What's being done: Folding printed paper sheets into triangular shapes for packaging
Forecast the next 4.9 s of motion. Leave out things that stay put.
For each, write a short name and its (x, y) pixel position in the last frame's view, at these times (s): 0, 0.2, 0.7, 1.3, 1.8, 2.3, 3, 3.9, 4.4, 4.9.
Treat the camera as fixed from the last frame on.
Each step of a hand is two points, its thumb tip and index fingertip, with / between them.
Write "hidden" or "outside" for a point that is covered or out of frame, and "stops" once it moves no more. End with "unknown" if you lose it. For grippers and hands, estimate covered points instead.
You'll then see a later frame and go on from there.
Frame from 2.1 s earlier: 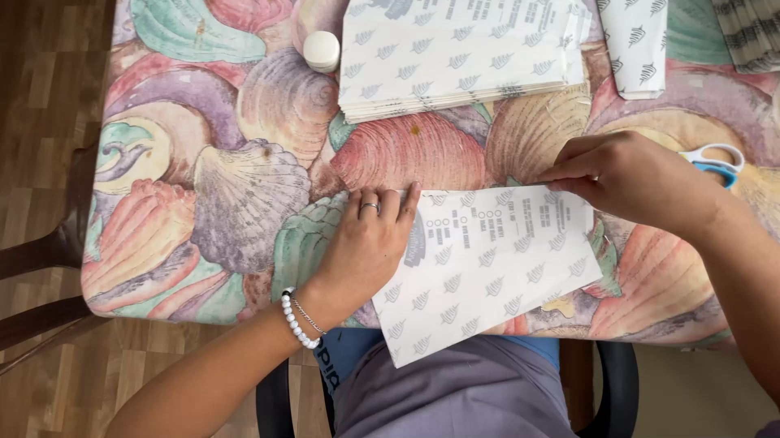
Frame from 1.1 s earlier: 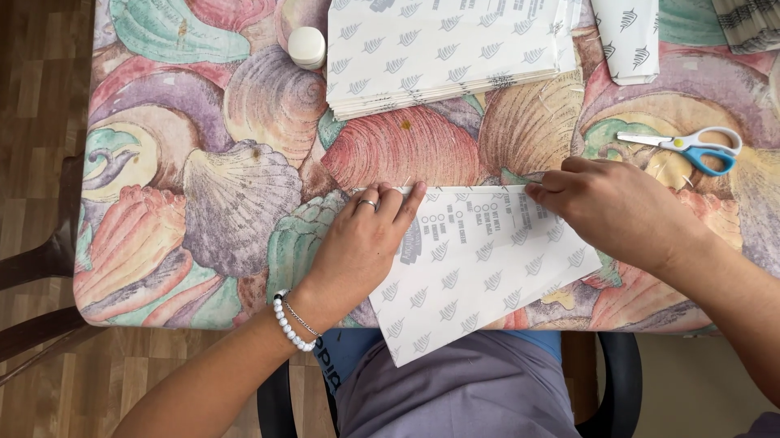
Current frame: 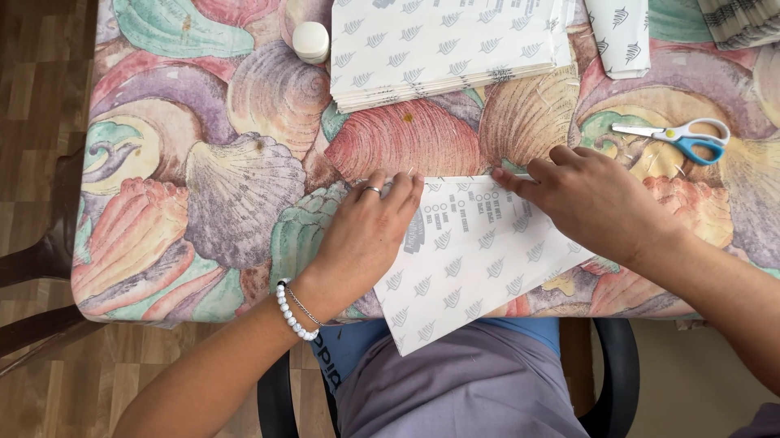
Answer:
left hand: (393, 216)/(418, 175) (400, 214)/(443, 169) (402, 213)/(458, 159) (432, 200)/(455, 182) (468, 215)/(489, 179) (469, 215)/(491, 174) (473, 218)/(494, 177) (476, 218)/(495, 178) (478, 214)/(497, 173) (483, 193)/(512, 167)
right hand: (553, 188)/(497, 175) (551, 190)/(497, 174) (547, 190)/(476, 173) (539, 189)/(506, 176) (546, 187)/(536, 184) (568, 184)/(579, 194) (561, 180)/(561, 177) (549, 184)/(534, 180) (597, 177)/(561, 166) (658, 214)/(634, 166)

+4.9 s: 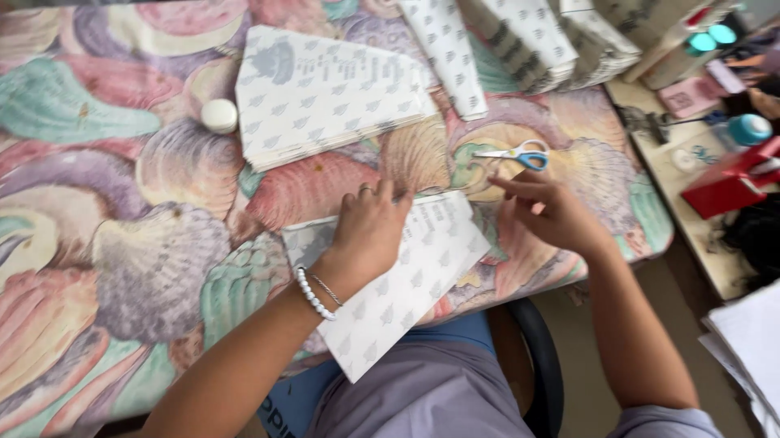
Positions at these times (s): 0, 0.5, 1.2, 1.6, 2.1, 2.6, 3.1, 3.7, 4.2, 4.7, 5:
white leaf-print paper sheet: (388, 270) (389, 275) (455, 250) (476, 236) (473, 241) (451, 261) (450, 244) (425, 232) (433, 240) (431, 249) (428, 251)
left hand: (390, 222)/(408, 197) (393, 228)/(390, 218) (400, 263)/(406, 255) (405, 264)/(414, 258) (408, 264)/(409, 268) (402, 322)/(327, 181) (362, 242)/(367, 231) (340, 227)/(345, 221) (354, 274)/(356, 270) (356, 284)/(354, 281) (356, 284)/(357, 281)
right hand: (518, 214)/(492, 181) (504, 211)/(494, 183) (468, 257)/(477, 211) (480, 260)/(492, 250) (476, 257)/(490, 248) (507, 253)/(481, 187) (458, 211)/(393, 204) (395, 313)/(385, 298) (373, 318)/(368, 296) (396, 296)/(391, 289) (391, 277)/(386, 265)

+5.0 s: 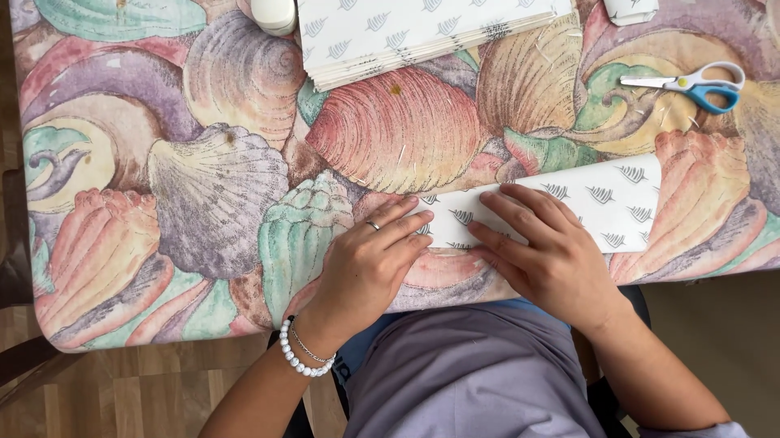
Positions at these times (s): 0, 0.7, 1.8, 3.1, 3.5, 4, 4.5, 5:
left hand: (430, 245)/(431, 241) (418, 245)/(426, 237) (415, 241)/(423, 240) (410, 251)/(456, 228) (432, 263)/(457, 246) (422, 257)/(441, 243) (445, 255)/(444, 250) (434, 253)/(442, 249)
right hand: (476, 243)/(471, 227) (493, 251)/(482, 239) (570, 251)/(548, 238) (596, 251)/(595, 239) (606, 257)/(594, 241) (597, 260)/(591, 246) (537, 254)/(520, 202) (603, 188)/(588, 166)

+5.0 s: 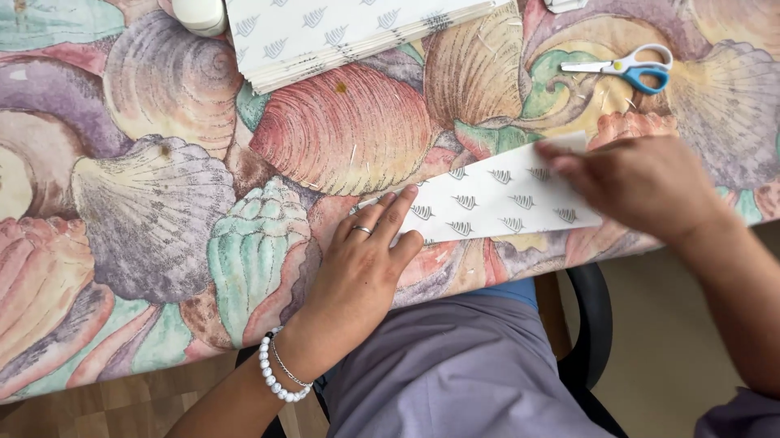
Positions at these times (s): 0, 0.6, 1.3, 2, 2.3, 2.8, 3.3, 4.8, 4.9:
white leaf-print paper sheet: (485, 197) (479, 198) (483, 197) (485, 200) (490, 198) (478, 197) (485, 194) outside outside
left hand: (398, 253)/(406, 249) (421, 260)/(428, 248) (408, 245)/(415, 246) (404, 244)/(420, 232) (410, 247)/(432, 226) (414, 249)/(435, 243) (424, 246)/(423, 240) (549, 51)/(531, 53) (526, 31)/(479, 20)
right hand: (555, 174)/(541, 153) (551, 239)/(537, 237) (573, 240)/(552, 221) (487, 192)/(473, 163) (597, 152)/(579, 134) (572, 229)/(550, 233) (535, 225)/(517, 189) (595, 29)/outside outside

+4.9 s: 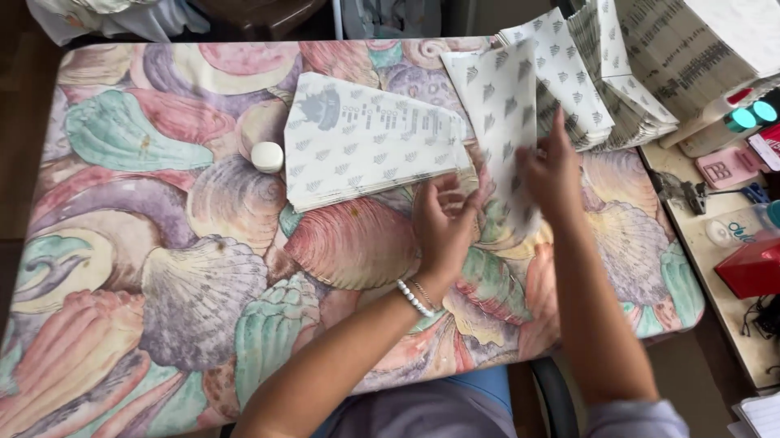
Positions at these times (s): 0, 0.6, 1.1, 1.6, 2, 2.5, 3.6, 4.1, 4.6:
white leaf-print paper sheet: (506, 128) (504, 105) stops
thin bunch of printed paper sheets: (369, 137) (369, 137) (377, 132) (380, 132) (374, 133) (375, 130) (381, 186) (414, 308) (397, 297)
left hand: (482, 192)/(454, 181) (277, 179)/(273, 164) (342, 205)/(336, 200) (343, 195)/(350, 152) (341, 185)/(336, 177) (354, 196)/(341, 183) (274, 222)/(274, 222) (345, 299)/(347, 292) (322, 306)/(328, 282)
right hand: (522, 154)/(562, 109) (368, 211)/(354, 183) (379, 176)/(381, 153) (400, 156)/(404, 160) (380, 181)/(369, 177) (383, 173)/(384, 168) (407, 217)/(409, 218) (418, 411)/(427, 372) (493, 331)/(535, 265)

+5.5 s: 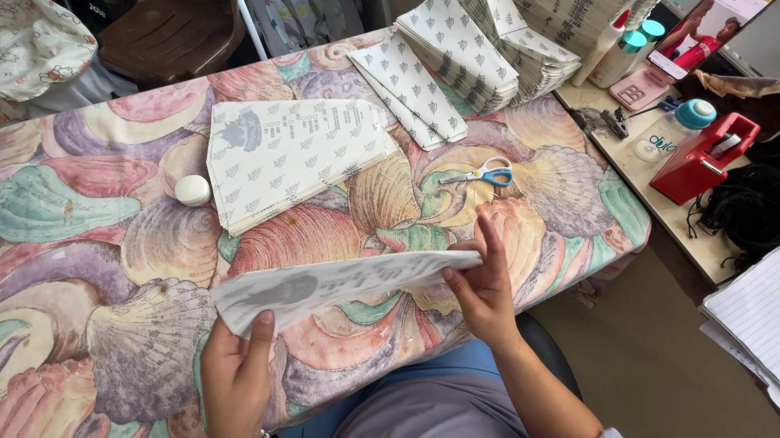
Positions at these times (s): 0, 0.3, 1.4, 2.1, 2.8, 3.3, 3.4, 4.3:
thin bunch of printed paper sheets: (347, 282) (363, 277) (369, 273) (372, 254) (375, 251) (375, 253) (377, 250) (343, 261)
left hand: (267, 315)/(262, 294) (280, 309)/(280, 292) (265, 303)/(264, 287) (274, 296)/(274, 286) (285, 293)/(274, 287) (293, 290)/(277, 285) (293, 287)/(284, 283) (295, 293)/(287, 291)
right hand: (447, 270)/(483, 215) (444, 273)/(502, 210) (445, 258)/(473, 204) (445, 253)/(467, 204) (444, 248)/(466, 202) (442, 252)/(468, 206) (441, 253)/(466, 208) (390, 226)/(386, 230)

